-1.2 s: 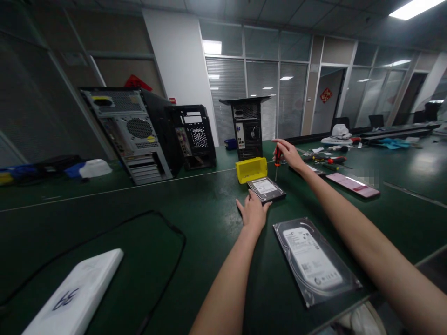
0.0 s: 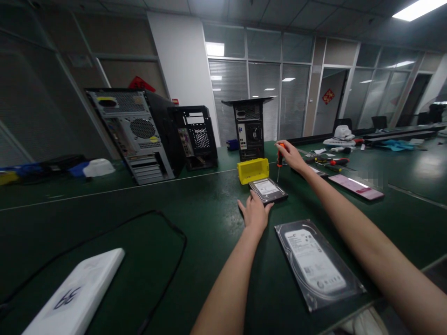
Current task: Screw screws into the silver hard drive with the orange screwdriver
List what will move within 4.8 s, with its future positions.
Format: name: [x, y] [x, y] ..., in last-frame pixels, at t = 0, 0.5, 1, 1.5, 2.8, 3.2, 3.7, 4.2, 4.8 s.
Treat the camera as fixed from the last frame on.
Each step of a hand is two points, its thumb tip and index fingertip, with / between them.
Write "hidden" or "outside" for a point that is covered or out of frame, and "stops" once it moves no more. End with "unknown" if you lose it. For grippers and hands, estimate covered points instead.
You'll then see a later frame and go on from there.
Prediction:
right hand: [279, 146]/[276, 147] [277, 148]/[279, 150] [279, 146]/[275, 146] [275, 149]/[275, 149] [271, 149]/[271, 146] [270, 149]/[272, 148] [275, 147]/[276, 147] [279, 150]/[282, 150] [277, 147]/[277, 147]

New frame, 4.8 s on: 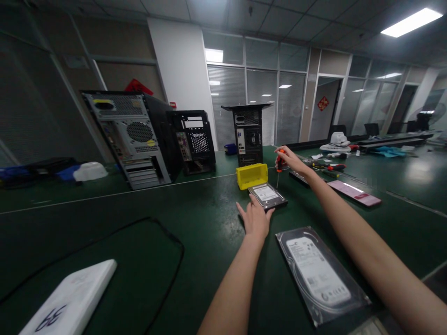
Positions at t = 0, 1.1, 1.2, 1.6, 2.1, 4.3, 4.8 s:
left hand: [271, 208]/[254, 194] [271, 208]/[256, 199] [271, 207]/[257, 199] [271, 207]/[258, 199] [271, 208]/[257, 201] stops
right hand: [277, 152]/[277, 153] [279, 155]/[279, 151] [280, 155]/[279, 152] [277, 156]/[280, 155] [278, 153]/[277, 153] [245, 186]/[244, 184] [246, 186]/[245, 184]

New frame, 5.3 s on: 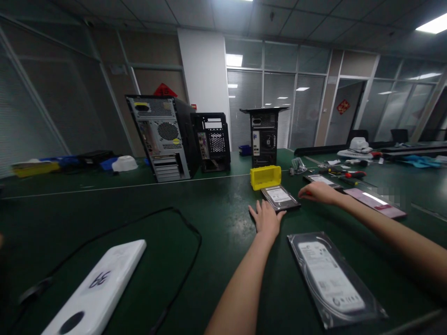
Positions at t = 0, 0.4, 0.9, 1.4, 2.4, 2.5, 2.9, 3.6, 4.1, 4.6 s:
orange screwdriver: hidden hidden hidden hidden hidden hidden hidden hidden [331, 174] [311, 174]
right hand: [303, 196]/[299, 197] [305, 203]/[299, 204] [306, 202]/[301, 203] [307, 205]/[301, 204] [308, 208]/[299, 203] [307, 209]/[299, 203] [307, 207]/[300, 204] [307, 206]/[301, 204] [328, 166]/[328, 151] [309, 165]/[308, 153]

